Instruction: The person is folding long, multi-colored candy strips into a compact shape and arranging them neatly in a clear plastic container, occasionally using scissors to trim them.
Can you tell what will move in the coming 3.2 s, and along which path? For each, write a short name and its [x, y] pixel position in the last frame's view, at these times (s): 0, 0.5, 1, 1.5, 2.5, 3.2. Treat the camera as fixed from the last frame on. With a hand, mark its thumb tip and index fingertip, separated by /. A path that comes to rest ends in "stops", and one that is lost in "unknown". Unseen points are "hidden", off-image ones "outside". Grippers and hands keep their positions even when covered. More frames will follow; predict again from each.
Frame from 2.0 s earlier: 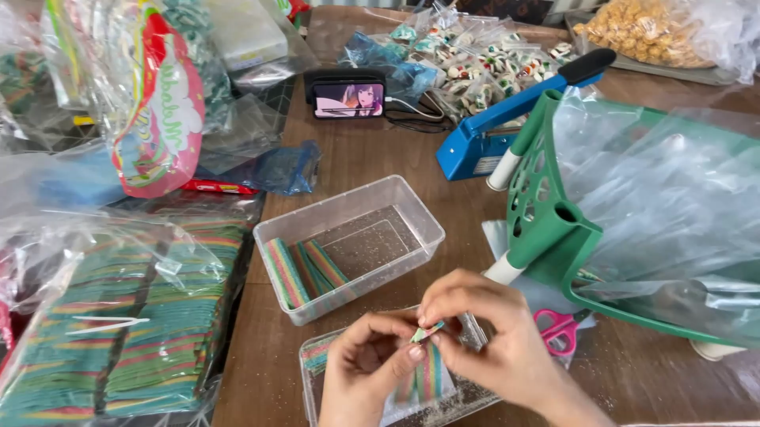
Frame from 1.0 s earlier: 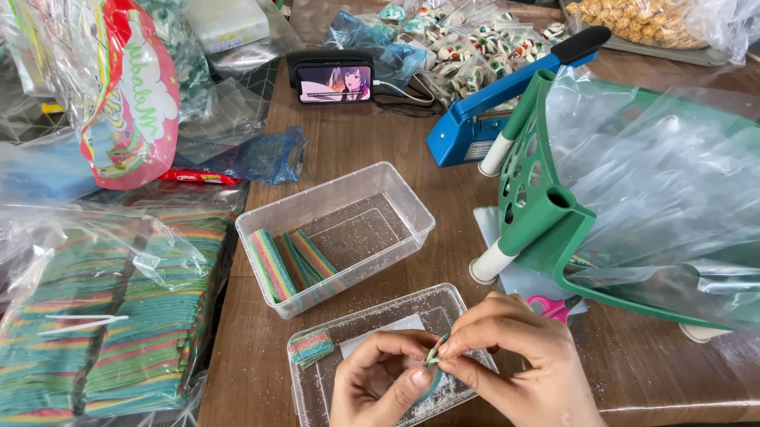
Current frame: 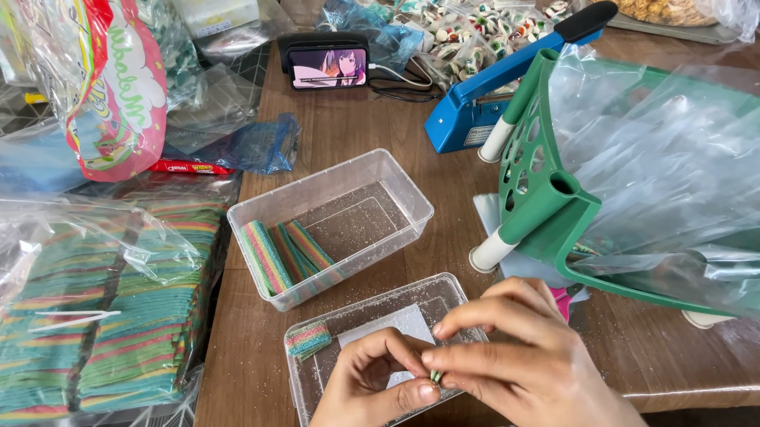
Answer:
rainbow candy strip with green edge: [436, 377] [459, 363] [464, 346] [463, 373] [477, 406] [482, 422]
left hand: [436, 392]/[419, 378] [422, 380]/[427, 368] [421, 387]/[410, 359] [456, 424]/[453, 406] [464, 414]/[469, 405] [468, 413]/[483, 399]
right hand: [442, 373]/[428, 356] [498, 342]/[498, 336] [521, 325]/[521, 315] [506, 352]/[514, 347] outside/[497, 411] outside/[501, 405]

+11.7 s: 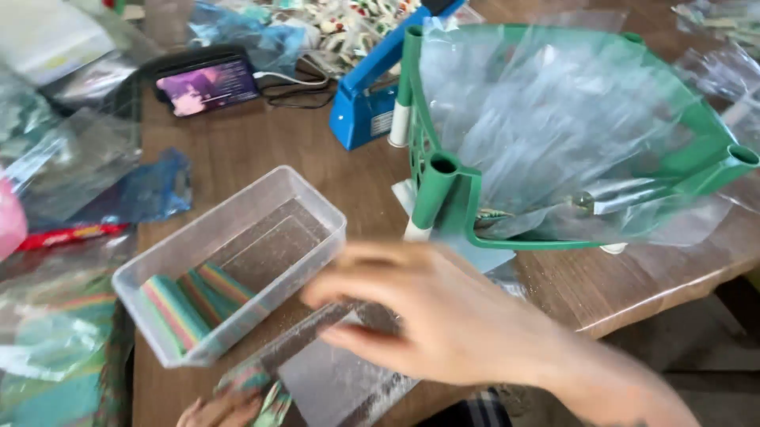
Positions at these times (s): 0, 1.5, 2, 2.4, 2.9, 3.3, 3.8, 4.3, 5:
rainbow candy strip with green edge: [274, 403] [361, 362] stops
rainbow candy strip with green edge: hidden hidden hidden [270, 262] [420, 391] [428, 409] [446, 395] [454, 359] [480, 420]
left hand: [234, 426]/[261, 402] [292, 415]/[289, 392] [291, 413]/[290, 395] [270, 416]/[276, 398] [402, 374]/[398, 365] [417, 384]/[409, 374] [416, 423]/[422, 385] [434, 404]/[415, 375] outside
right hand: [323, 335]/[308, 307] [287, 279]/[268, 275] [259, 288]/[256, 283] [277, 259]/[275, 252] [422, 377]/[425, 371] [441, 402]/[447, 397] [477, 387]/[484, 373] [494, 330]/[497, 325] [501, 416]/[507, 409]

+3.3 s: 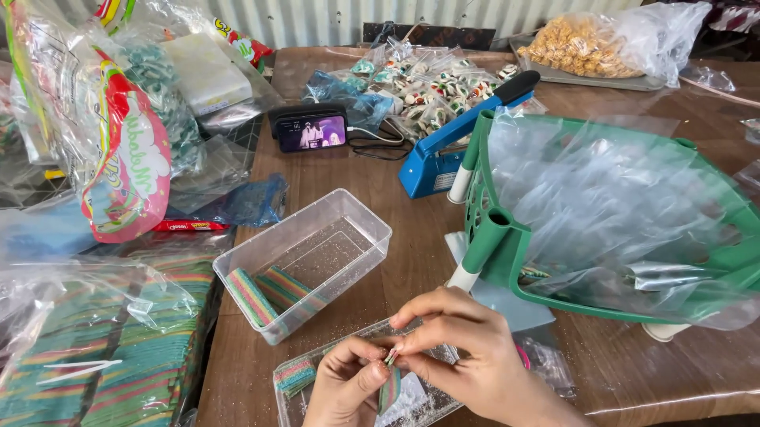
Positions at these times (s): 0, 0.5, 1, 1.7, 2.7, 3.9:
pink-handled scissors: [521, 357] [521, 357] [521, 357] [521, 357] [521, 357] [490, 338]
rainbow candy strip with green edge: [389, 377] [404, 358] [418, 343] [432, 390] [447, 426] [399, 373]
left hand: [385, 367]/[379, 358] [378, 387]/[387, 359] [398, 389]/[385, 360] [426, 413]/[421, 402] outside [390, 384]/[396, 370]
right hand: [398, 355]/[402, 350] [426, 341]/[432, 331] [450, 312]/[454, 311] [451, 393]/[456, 385] outside/[460, 424] [507, 366]/[516, 346]

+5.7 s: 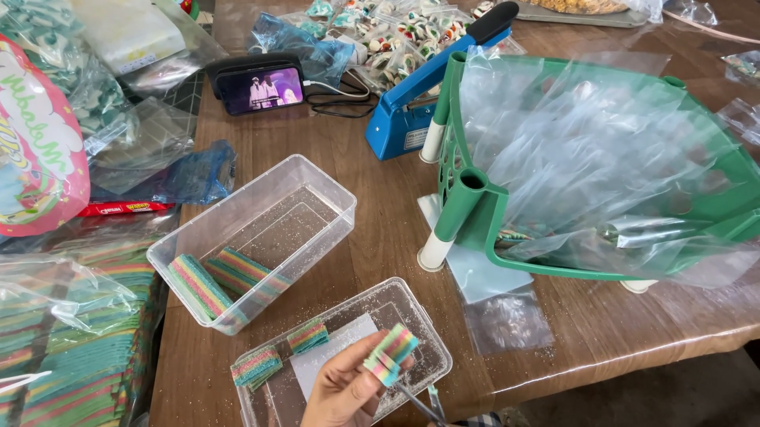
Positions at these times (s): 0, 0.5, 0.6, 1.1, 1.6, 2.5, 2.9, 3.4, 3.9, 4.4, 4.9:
pink-handled scissors: hidden hidden hidden [495, 374] [483, 337] stops
rainbow candy strip with green edge: [391, 353] [419, 391] [421, 403] [394, 402] [357, 374] [300, 340] stops
rainbow candy strip with blue edge: [246, 272] [246, 272] [246, 272] [246, 272] [246, 272] [246, 272] [246, 272] [238, 250] [226, 218] [340, 360] [354, 379]
left hand: [377, 376]/[383, 331] [407, 407]/[415, 372] [413, 421]/[424, 381] [398, 410]/[394, 386] [357, 382]/[351, 363] [246, 373]/[244, 354] [202, 368]/[195, 351] [199, 369]/[202, 355] [222, 349]/[224, 331] [325, 358]/[326, 350] [356, 359]/[346, 358]

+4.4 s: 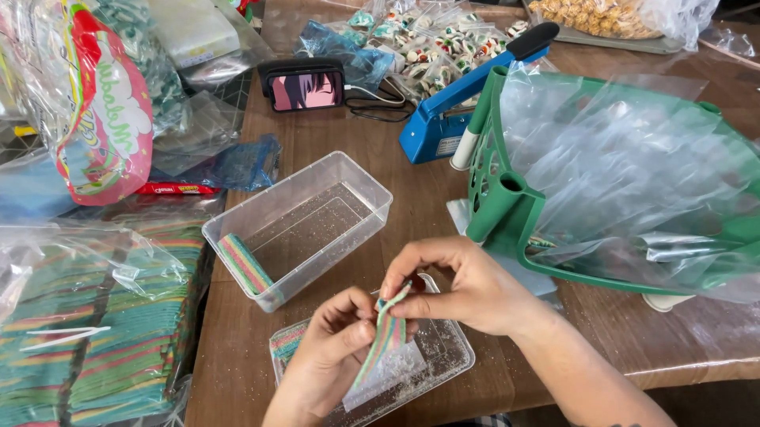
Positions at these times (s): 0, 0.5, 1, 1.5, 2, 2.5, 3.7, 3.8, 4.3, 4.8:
rainbow candy strip with blue edge: [385, 332] [393, 352] [405, 354] [407, 352] [418, 322] [435, 314] [435, 379] [436, 379] [443, 393] [411, 365]
left hand: [370, 329]/[368, 325] [392, 338]/[382, 337] [409, 370]/[399, 355] [411, 366]/[395, 355] [403, 367]/[388, 321] [412, 363]/[403, 344] [423, 396]/[419, 382] [430, 390]/[423, 380] [439, 405]/[440, 369] [418, 373]/[407, 358]
right hand: [390, 311]/[390, 297] [415, 326]/[396, 323] [412, 342]/[412, 346] [407, 344]/[394, 336] [453, 305]/[459, 303] [473, 286]/[478, 282] [454, 382]/[454, 373] [448, 390]/[452, 373] [445, 395]/[452, 372] [549, 354]/[553, 333]

